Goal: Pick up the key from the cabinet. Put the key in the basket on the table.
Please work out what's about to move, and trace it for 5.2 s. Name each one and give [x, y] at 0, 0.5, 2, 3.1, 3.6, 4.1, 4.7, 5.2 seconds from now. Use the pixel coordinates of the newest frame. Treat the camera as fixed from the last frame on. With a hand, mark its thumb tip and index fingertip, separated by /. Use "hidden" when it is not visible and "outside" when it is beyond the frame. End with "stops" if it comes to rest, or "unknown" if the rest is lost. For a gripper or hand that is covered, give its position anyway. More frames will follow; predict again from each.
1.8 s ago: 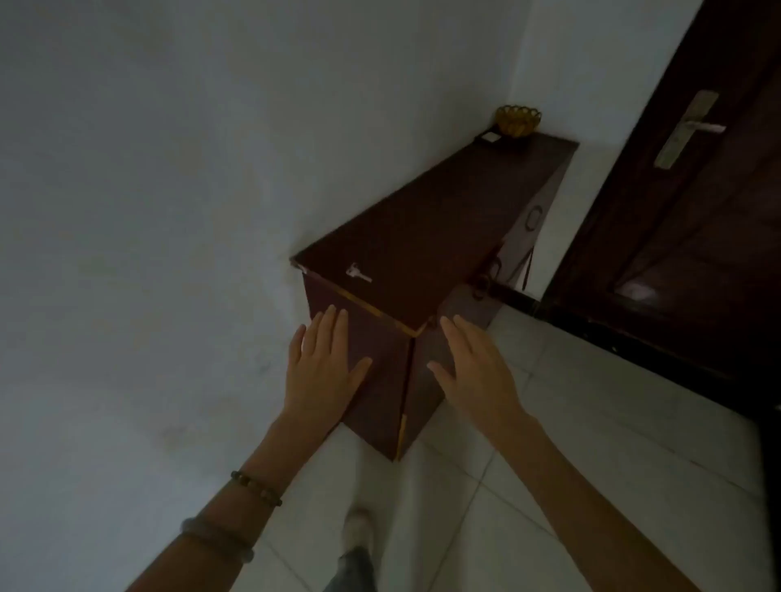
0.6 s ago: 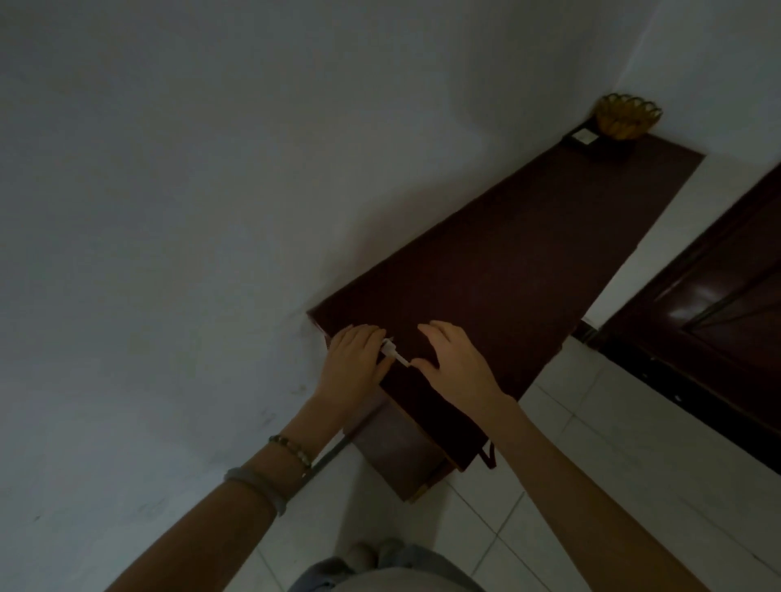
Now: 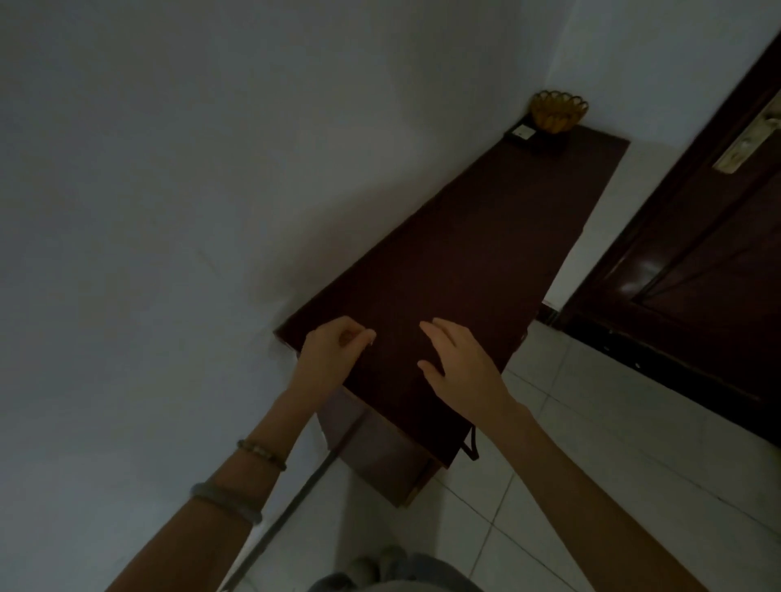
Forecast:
silver key: [402, 360] [443, 357] [773, 276] [655, 123] [607, 109] [572, 104] [554, 116] [556, 117]
left hand: [371, 331]/[370, 341] [434, 328]/[446, 335] outside [652, 108]/[657, 109] [602, 97]/[605, 99] [568, 92]/[567, 95] [552, 107]/[550, 109] [556, 111]/[550, 109]
right hand: [420, 359]/[425, 320] [487, 383]/[503, 337] outside [677, 133]/[677, 112] [625, 129]/[619, 112] [592, 146]/[581, 138] stops

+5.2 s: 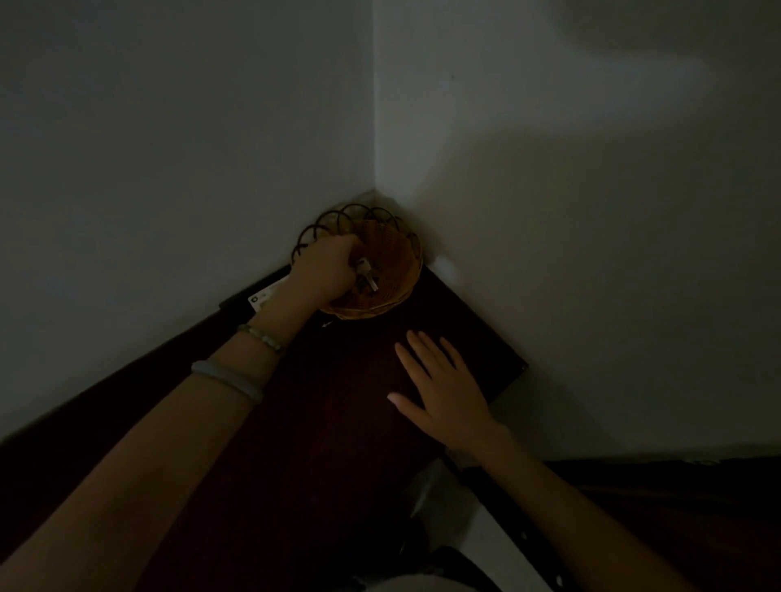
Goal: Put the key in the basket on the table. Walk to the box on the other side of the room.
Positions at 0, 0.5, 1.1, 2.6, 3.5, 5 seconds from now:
left hand: [360, 263]/[360, 250] [351, 337]/[333, 292] [412, 471]/[384, 401] unknown
right hand: [390, 389]/[400, 342] [404, 380]/[414, 328] [487, 464]/[511, 385] unknown

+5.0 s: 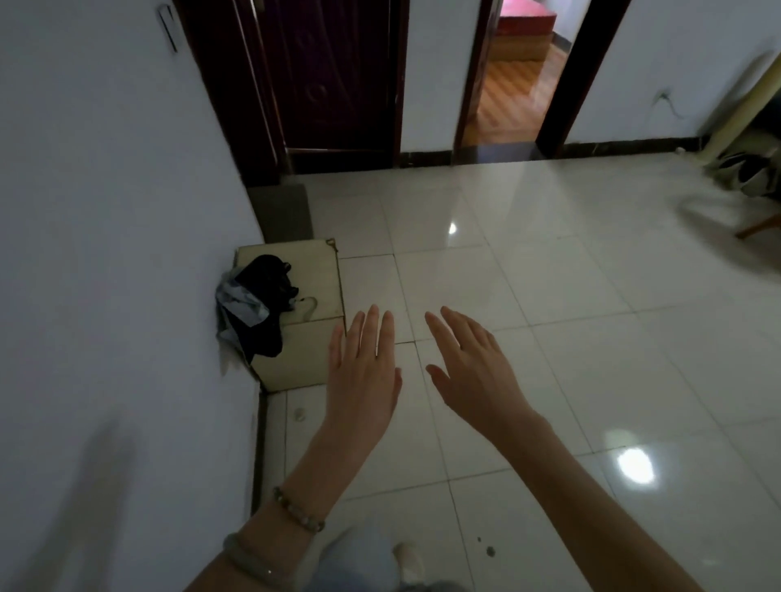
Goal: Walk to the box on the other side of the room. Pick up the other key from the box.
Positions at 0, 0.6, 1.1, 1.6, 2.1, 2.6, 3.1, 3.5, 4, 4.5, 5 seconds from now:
brass key with round head: [332, 245] [332, 245] [332, 245] [332, 245] [332, 245] [332, 245] [332, 245] [332, 245] [332, 245] [332, 242] [333, 157]
left hand: [399, 361]/[384, 308] [397, 217]/[380, 182] [390, 172]/[374, 142] [387, 146]/[368, 125] [367, 144]/[345, 131] [327, 130]/[305, 123] [326, 147]/[310, 151] [336, 169]/[328, 177] [356, 222]/[352, 231] [357, 227]/[354, 236] [362, 161]/[362, 163]
right hand: [430, 370]/[434, 315] [417, 219]/[414, 185] [408, 162]/[404, 135] [403, 123]/[391, 102] [371, 120]/[358, 106] [327, 110]/[310, 99] [316, 133]/[300, 132] [321, 164]/[312, 169] [333, 225]/[327, 230] [327, 235]/[327, 234] [329, 152]/[327, 151]

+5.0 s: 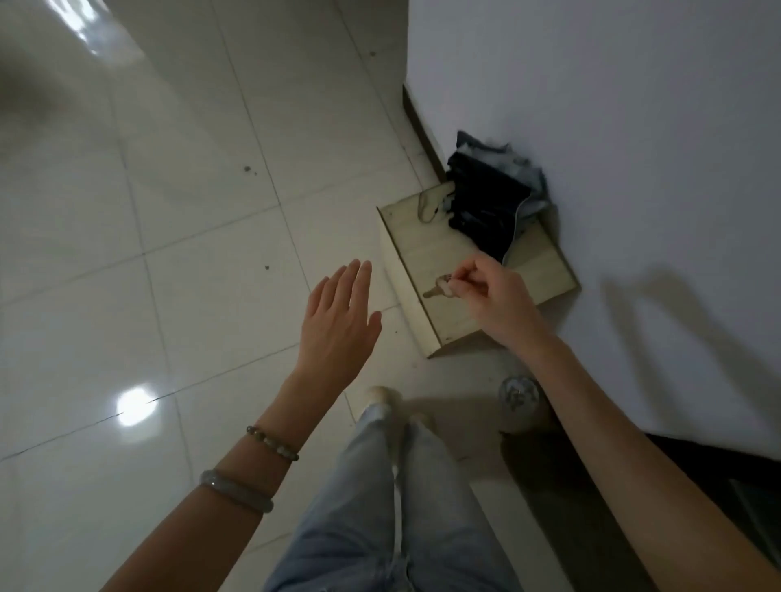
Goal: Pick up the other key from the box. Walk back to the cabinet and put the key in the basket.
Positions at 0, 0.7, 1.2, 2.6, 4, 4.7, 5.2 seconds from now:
brass key with round head: [439, 287] [301, 197] outside outside outside outside outside
left hand: [374, 314]/[361, 265] [232, 231]/[169, 167] [99, 34]/outside outside outside outside outside
right hand: [449, 283]/[454, 283] [277, 151]/[275, 149] outside outside outside outside outside

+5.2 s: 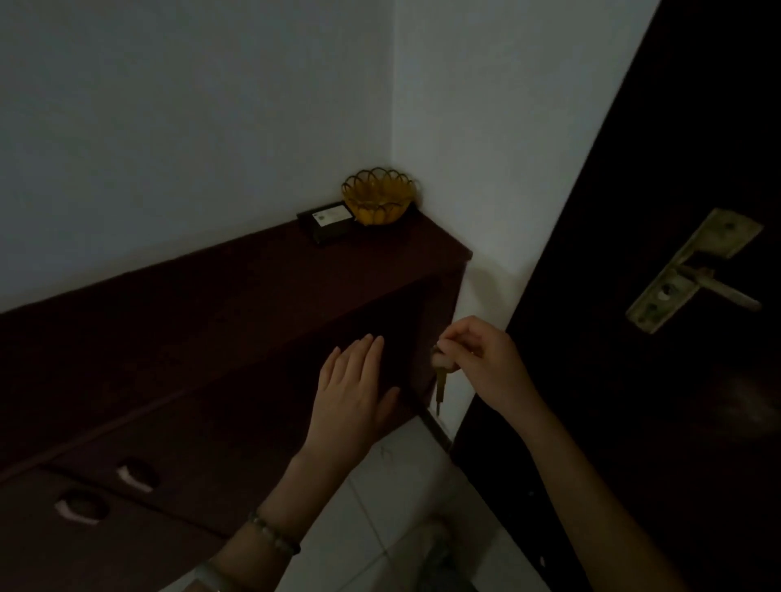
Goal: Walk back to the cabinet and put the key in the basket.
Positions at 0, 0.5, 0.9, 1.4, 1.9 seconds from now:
brass key with round head: [441, 371] [437, 246] [404, 189] [386, 172] [378, 202]
left hand: [395, 389]/[376, 341] [403, 275]/[382, 238] [369, 225]/[357, 193] [370, 207]/[372, 198] [367, 209]/[372, 204]
right hand: [438, 340]/[439, 342] [431, 227]/[430, 226] [404, 175]/[404, 169] [389, 164]/[389, 159] [381, 192]/[375, 189]

